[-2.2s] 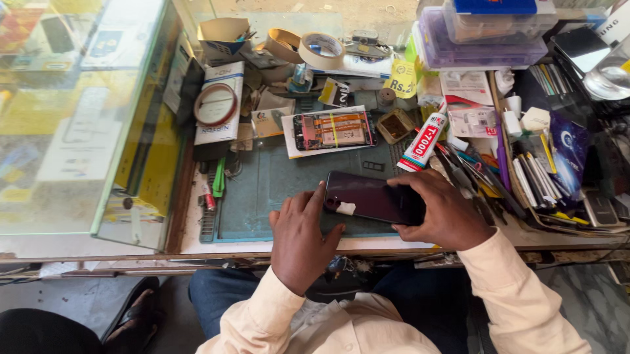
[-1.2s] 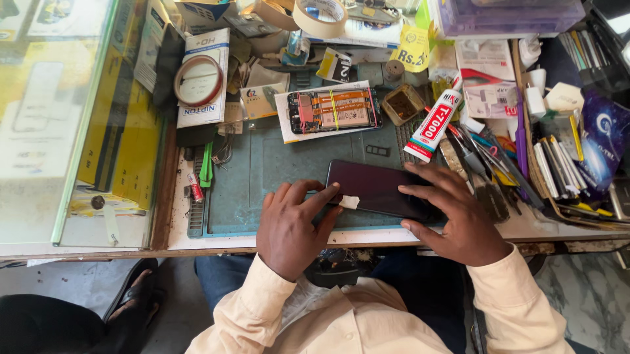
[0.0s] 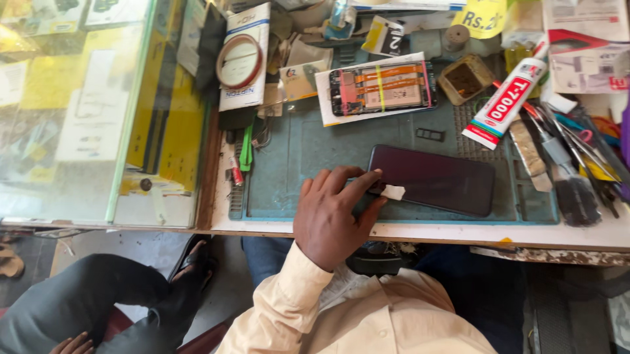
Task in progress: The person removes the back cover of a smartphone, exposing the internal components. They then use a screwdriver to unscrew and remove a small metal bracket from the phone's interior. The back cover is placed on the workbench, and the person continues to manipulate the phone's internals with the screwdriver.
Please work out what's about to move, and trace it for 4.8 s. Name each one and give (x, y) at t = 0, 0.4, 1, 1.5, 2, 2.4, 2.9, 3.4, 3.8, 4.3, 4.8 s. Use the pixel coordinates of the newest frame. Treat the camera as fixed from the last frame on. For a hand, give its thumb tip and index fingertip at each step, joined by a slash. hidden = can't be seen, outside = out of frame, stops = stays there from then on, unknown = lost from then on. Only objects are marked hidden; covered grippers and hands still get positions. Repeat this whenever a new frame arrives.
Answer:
dark phone back cover: (431, 181) (431, 181) (428, 181) (430, 181) (430, 181) (437, 170) (442, 144) (491, 132) (513, 143) (538, 165) (524, 180)
smartphone body with blue-labelled battery: hidden hidden hidden hidden (423, 194) (421, 190) (419, 181) (415, 180) (355, 177) stops
left hand: (380, 202)/(377, 172) (371, 203)/(369, 175) (378, 199)/(373, 172) (377, 198)/(372, 172) (378, 200)/(366, 152) (374, 201)/(357, 142) (377, 202)/(362, 149) (376, 205)/(392, 130) (322, 211)/(320, 133) (423, 140)/(423, 139) (424, 140)/(420, 138)
right hand: (441, 249)/(451, 198) (458, 228)/(471, 171) (453, 220)/(461, 166) (455, 221)/(462, 168) (461, 218)/(469, 163) (476, 200)/(469, 163) (489, 154)/(482, 147) (563, 148)/(532, 148) (581, 164)/(546, 161) (600, 197)/(561, 187) (584, 208)/(554, 195)

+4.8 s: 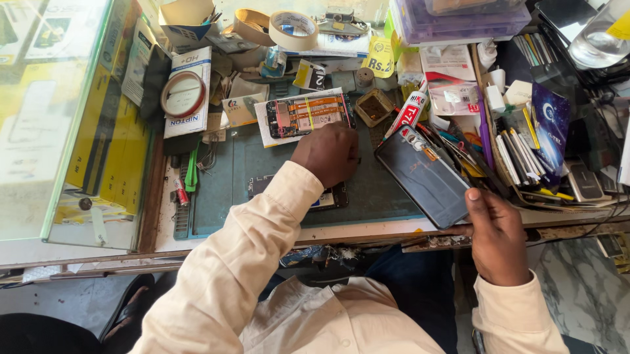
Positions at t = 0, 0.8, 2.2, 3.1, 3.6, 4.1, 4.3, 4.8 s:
dark phone back cover: (425, 175) (390, 167) (381, 180) (384, 172) (382, 173) (341, 140) (320, 132) (311, 124)
rubber-banded phone assembly on white card: (308, 114) (308, 114) (311, 107) (314, 110) (304, 89) (308, 83) (306, 77) (303, 80)
left hand: (352, 155)/(349, 154) (292, 167)/(284, 149) (310, 140)/(311, 80) (314, 141)/(316, 70) (301, 115)/(308, 54) (306, 105)/(313, 47) (297, 94)/(298, 44) (285, 186)/(279, 135)
right hand: (473, 193)/(455, 188) (451, 163)/(434, 167) (440, 173)/(425, 177) (442, 168)/(423, 173) (435, 170)/(420, 179) (390, 128)/(379, 146) (360, 115)/(352, 131) (335, 122)/(349, 102)

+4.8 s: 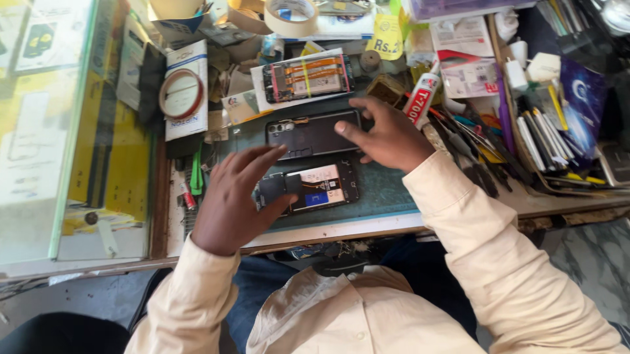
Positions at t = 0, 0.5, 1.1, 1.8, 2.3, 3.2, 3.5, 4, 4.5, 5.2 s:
dark phone back cover: (314, 135) (313, 142) (290, 146) stops
smartphone body with blue-labelled battery: (309, 188) (307, 192) (304, 200) (310, 197) (308, 192) (316, 199) (328, 198) (333, 196) stops
grey precision screwdriver: hidden hidden hidden hidden (450, 142) (441, 142) (434, 163) (437, 175) (413, 186) (412, 191)
left hand: (289, 200)/(281, 147) (288, 226)/(265, 172) (289, 234)/(267, 179) (307, 226)/(250, 168) (303, 225)/(268, 175) (311, 230)/(280, 185) (322, 227)/(294, 179) (326, 225)/(295, 179) stops
right hand: (339, 128)/(352, 105) (337, 145)/(351, 114) (393, 164)/(394, 149) (362, 166)/(360, 136) (456, 155)/(464, 143) (450, 143)/(459, 115) (452, 165)/(436, 137) (425, 176)/(418, 166) (398, 194)/(431, 154) (397, 196)/(423, 163)

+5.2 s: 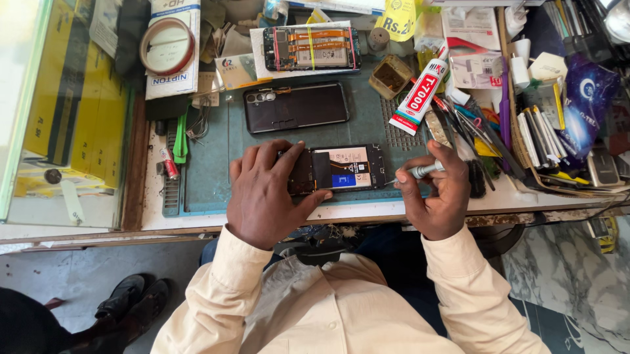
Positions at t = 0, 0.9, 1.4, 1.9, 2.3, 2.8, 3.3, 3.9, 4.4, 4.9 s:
grey precision screwdriver: (417, 172) (409, 172) (410, 172) (413, 170) (431, 162) (428, 166) (386, 171) (393, 169) (395, 163) (391, 191)
left hand: (326, 196)/(297, 144) (325, 199)/(297, 146) (327, 204)/(293, 136) (304, 204)/(295, 141) (298, 198)/(290, 144) (296, 200)/(290, 143) (301, 202)/(286, 143) (300, 192)/(290, 150) (291, 169)/(285, 151) (297, 202)/(292, 147)
right hand: (399, 176)/(433, 143) (394, 177)/(411, 142) (395, 176)/(418, 139) (397, 175)/(429, 132) (411, 162)/(461, 122) (411, 168)/(460, 130) (373, 189)/(369, 150) (379, 172)/(371, 153) (373, 168)/(370, 148) (380, 194)/(368, 175)

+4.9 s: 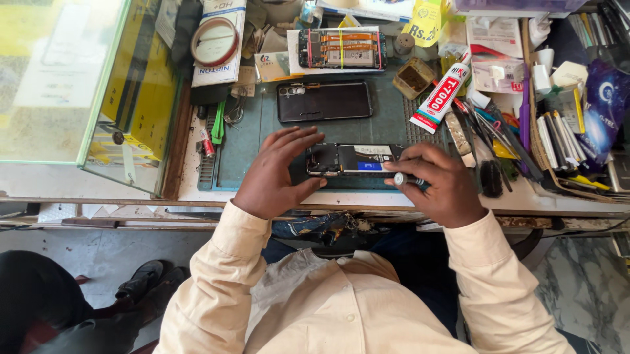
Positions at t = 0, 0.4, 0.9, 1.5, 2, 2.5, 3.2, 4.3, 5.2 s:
grey precision screwdriver: (409, 181) (405, 181) (398, 190) (469, 140) (437, 146) (427, 155) (434, 154) stops
right hand: (398, 184)/(388, 164) (393, 185)/(384, 165) (397, 187)/(385, 169) (453, 152)/(456, 141) (421, 156)/(430, 131) (418, 160)/(425, 137) (421, 159)/(430, 142) (422, 164)/(435, 127) (419, 167)/(438, 124)

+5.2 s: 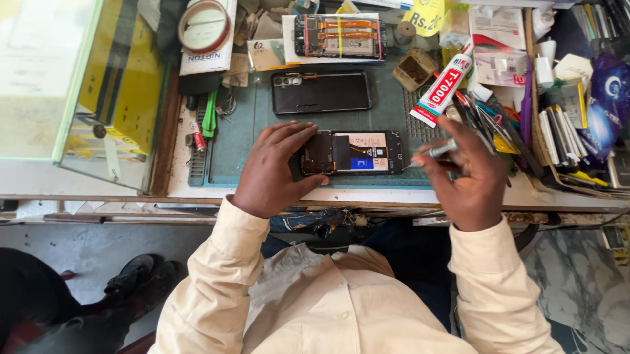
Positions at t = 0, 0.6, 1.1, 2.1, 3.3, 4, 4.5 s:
grey precision screwdriver: (435, 152) (432, 151) (430, 156) (444, 139) (434, 109) (429, 137) (424, 140)
right hand: (418, 162)/(440, 117) (416, 159)/(435, 115) (418, 163)/(440, 119) (431, 149)/(480, 98) (414, 119)/(446, 73) (409, 142)/(438, 105) (410, 148)/(417, 114)

